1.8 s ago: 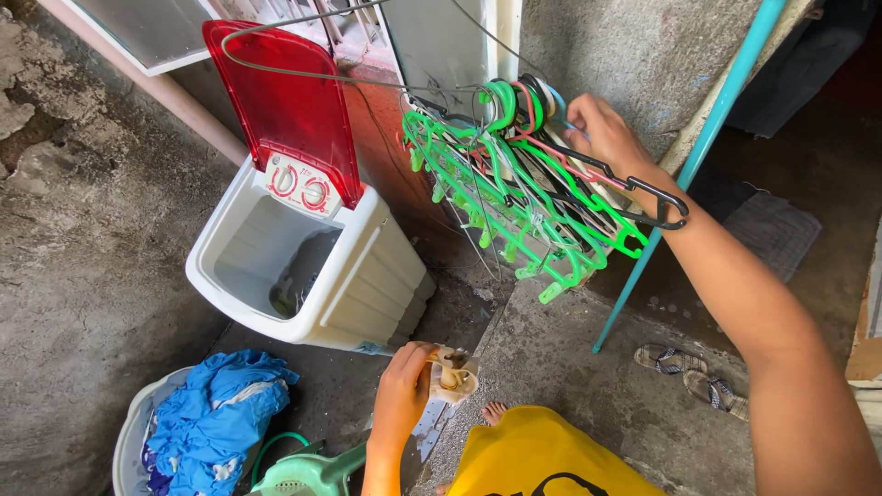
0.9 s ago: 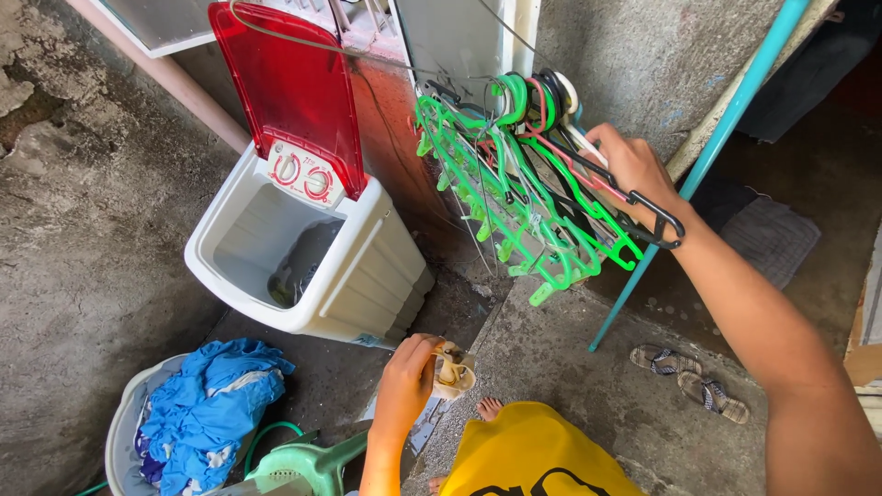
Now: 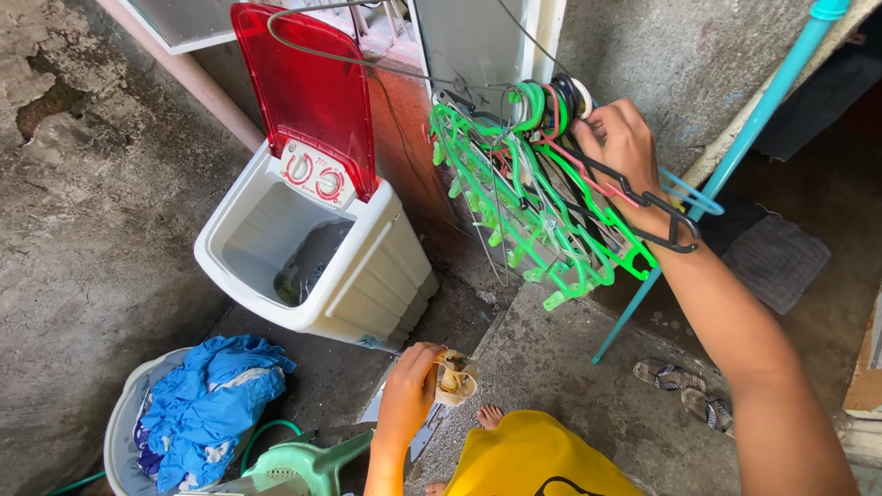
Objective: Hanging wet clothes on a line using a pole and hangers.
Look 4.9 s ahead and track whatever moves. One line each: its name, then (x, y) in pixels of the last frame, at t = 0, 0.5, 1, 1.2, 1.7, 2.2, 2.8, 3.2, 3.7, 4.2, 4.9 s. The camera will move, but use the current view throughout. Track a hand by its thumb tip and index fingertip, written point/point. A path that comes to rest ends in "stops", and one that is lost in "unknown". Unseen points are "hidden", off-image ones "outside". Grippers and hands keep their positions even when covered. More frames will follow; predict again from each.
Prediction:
small white printed tank top: (455, 379) (453, 374) (452, 375) (451, 377) (450, 376) (445, 376) (383, 438) outside outside outside outside
cream plastic hanger: (606, 165) (615, 176) (631, 175) (628, 168) (627, 234) (645, 369) (466, 373) (272, 431) (212, 455) (112, 495) outside
black plastic hanger: hidden hidden (620, 178) (613, 166) (616, 227) (636, 348) (454, 379) (216, 488) outside outside outside
left hand: (438, 365)/(443, 352) (435, 364)/(443, 348) (435, 366)/(443, 350) (435, 367)/(443, 350) (432, 367)/(437, 354) (432, 370)/(440, 355) (366, 456)/(362, 441) outside outside outside outside
right hand: (579, 126)/(588, 125) (572, 106)/(588, 96) (592, 108)/(598, 101) (601, 102)/(604, 95) (608, 172)/(612, 167) (641, 315)/(640, 310) (466, 370)/(474, 363) (218, 448)/(212, 432) outside outside outside

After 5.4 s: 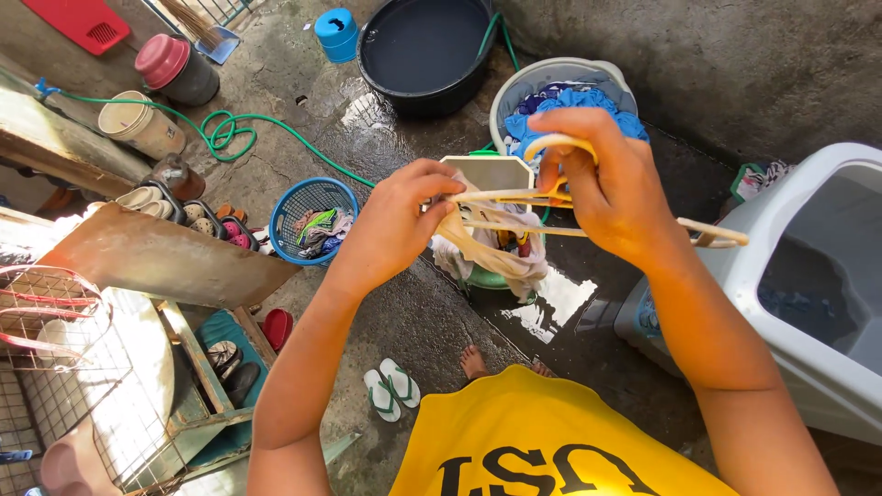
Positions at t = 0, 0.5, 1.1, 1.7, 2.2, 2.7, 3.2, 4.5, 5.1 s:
small white printed tank top: (482, 242) (415, 268) (449, 301) (450, 290) (391, 288) (358, 311) (390, 300) (341, 326) (375, 315)
cream plastic hanger: (586, 216) (660, 268) (495, 367) (480, 327) (472, 319) (445, 312) (451, 298) (383, 299) (373, 289)
left hand: (450, 205)/(460, 184) (404, 204)/(397, 180) (438, 298)/(431, 275) (402, 279)/(404, 287) (362, 270)/(375, 268) (367, 279)/(379, 278) (374, 281)/(361, 271) (283, 303)/(252, 307) (312, 296)/(283, 302)
right hand: (570, 145)/(542, 122) (581, 192)/(567, 147) (447, 265)/(450, 272) (522, 240)/(522, 251) (513, 251)/(511, 259) (474, 247)/(461, 269) (451, 239)/(439, 263) (449, 286)/(454, 288) (450, 291)/(455, 291)

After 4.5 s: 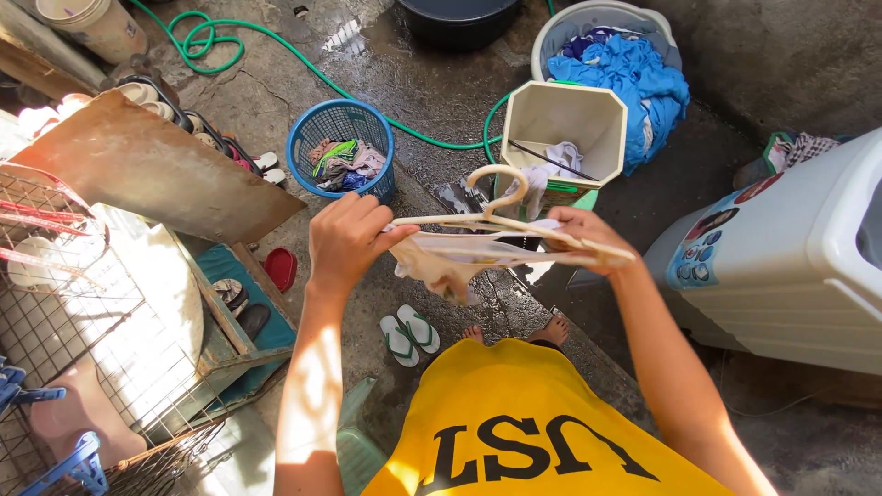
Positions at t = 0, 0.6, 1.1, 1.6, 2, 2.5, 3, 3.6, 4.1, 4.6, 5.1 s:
small white printed tank top: (452, 262) (500, 250) (524, 242) (682, 332) (754, 393) (808, 404) (868, 347) (858, 77) (810, 13) hidden hidden
cream plastic hanger: (503, 234) (498, 222) (558, 217) (667, 307) (769, 373) (822, 370) outside outside hidden hidden hidden
long teal forked pole: hidden hidden hidden outside outside outside (755, 493) (684, 156) (682, 72) hidden hidden
left hand: (418, 228)/(381, 231) (431, 226)/(400, 231) (491, 214)/(471, 204) (648, 297)/(646, 287) (740, 350)/(734, 339) (793, 353)/(774, 344) outside outside unknown
right hand: (551, 228)/(553, 230) (581, 228)/(580, 230) (613, 236)/(612, 224) (719, 361)/(738, 334) outside outside (646, 482)/(658, 486) (610, 303)/(619, 289) (586, 255)/(585, 246) (657, 225)/(683, 177) unknown

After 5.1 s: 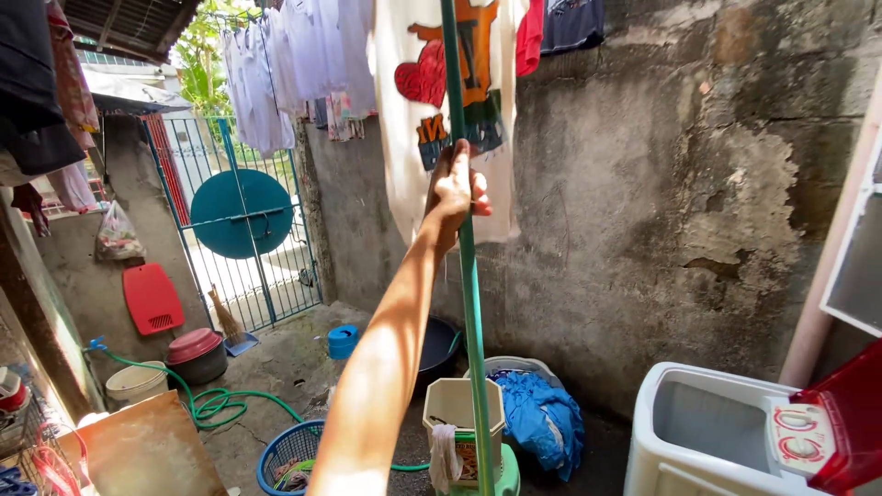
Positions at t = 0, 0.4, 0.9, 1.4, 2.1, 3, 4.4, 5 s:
small white printed tank top: (448, 103) outside outside outside outside outside outside outside
long teal forked pole: (467, 248) (502, 235) (497, 265) (471, 268) (454, 180) (419, 137) (384, 134) (360, 166)
left hand: (464, 147)/(477, 159) (507, 304)/(497, 271) (489, 414)/(504, 389) (540, 434)/(531, 397) (514, 314)/(511, 293) (472, 270)/(490, 261) (425, 257)/(454, 248) (406, 285)/(435, 273)

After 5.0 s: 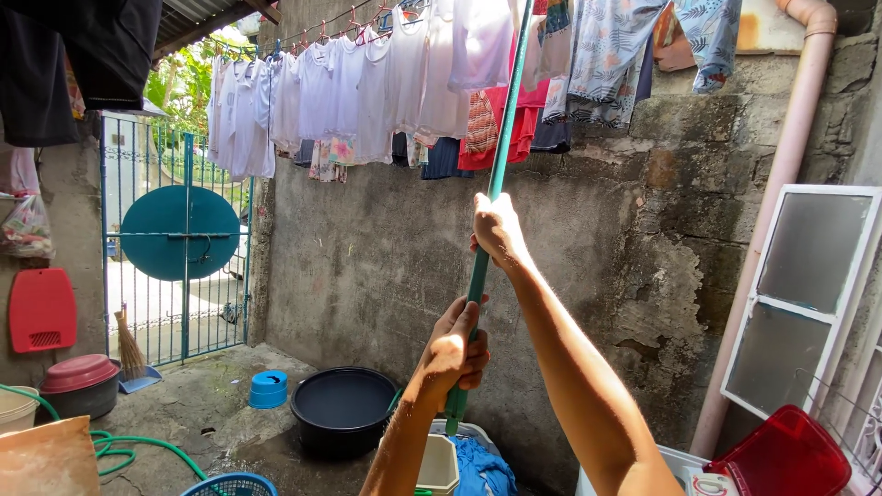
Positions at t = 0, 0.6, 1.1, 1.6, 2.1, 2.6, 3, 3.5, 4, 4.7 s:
small white printed tank top: (550, 39) (532, 40) (540, 49) (547, 27) (541, 21) (556, 29) (544, 33) (547, 35) hidden hidden
long teal forked pole: (493, 200) (493, 221) (492, 225) (496, 199) (498, 175) (490, 176) (489, 167) (474, 213) (524, 383) outside
left hand: (472, 302)/(489, 297) (471, 343)/(488, 334) (471, 344)/(488, 334) (475, 306)/(493, 303) (478, 278)/(495, 277) (459, 267)/(484, 266) (456, 252)/(483, 254) (437, 333)/(465, 331) outside outside
right hand: (479, 194)/(486, 207) (479, 222)/(483, 236) (479, 221)/(485, 235) (482, 196)/(488, 210) (484, 172)/(487, 193) (479, 168)/(482, 185) (469, 179)/(475, 194) (453, 225)/(466, 235) (540, 303)/(542, 307) outside

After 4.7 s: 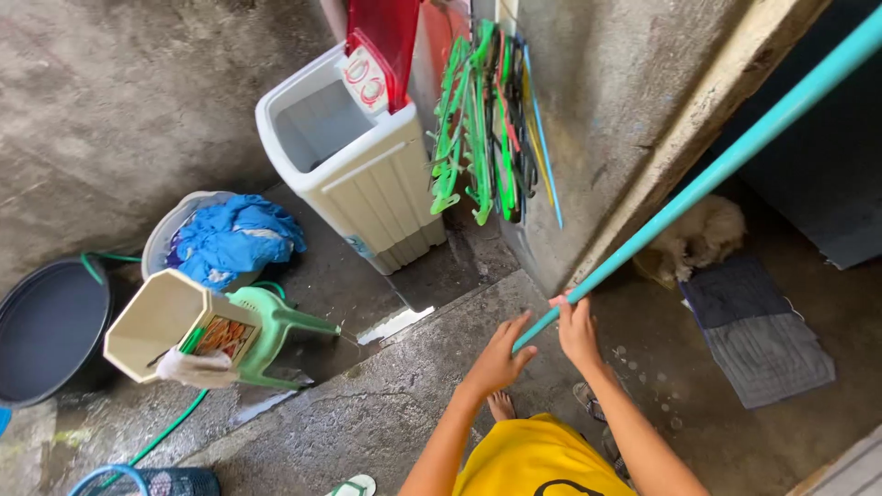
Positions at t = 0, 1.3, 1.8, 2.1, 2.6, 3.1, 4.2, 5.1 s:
long teal forked pole: (696, 190) (626, 292) (565, 347) hidden hidden hidden hidden hidden
small wet white garment: (193, 369) (193, 369) (193, 369) (193, 369) (181, 388) (93, 357) (182, 240) (180, 308)
left hand: (533, 355)/(525, 317) (445, 393)/(437, 378) (402, 405)/(392, 393) (321, 434)/(317, 427) (235, 495)/(238, 488) (202, 352)/(161, 360) (224, 240)/(205, 235) (214, 304)/(211, 309)
right hand: (562, 302)/(566, 294) (569, 320)/(591, 322) (485, 369)/(491, 372) (348, 371)/(355, 371) (209, 383)/(231, 382) (184, 341)/(171, 335) (252, 223)/(237, 231) (229, 284)/(231, 303)

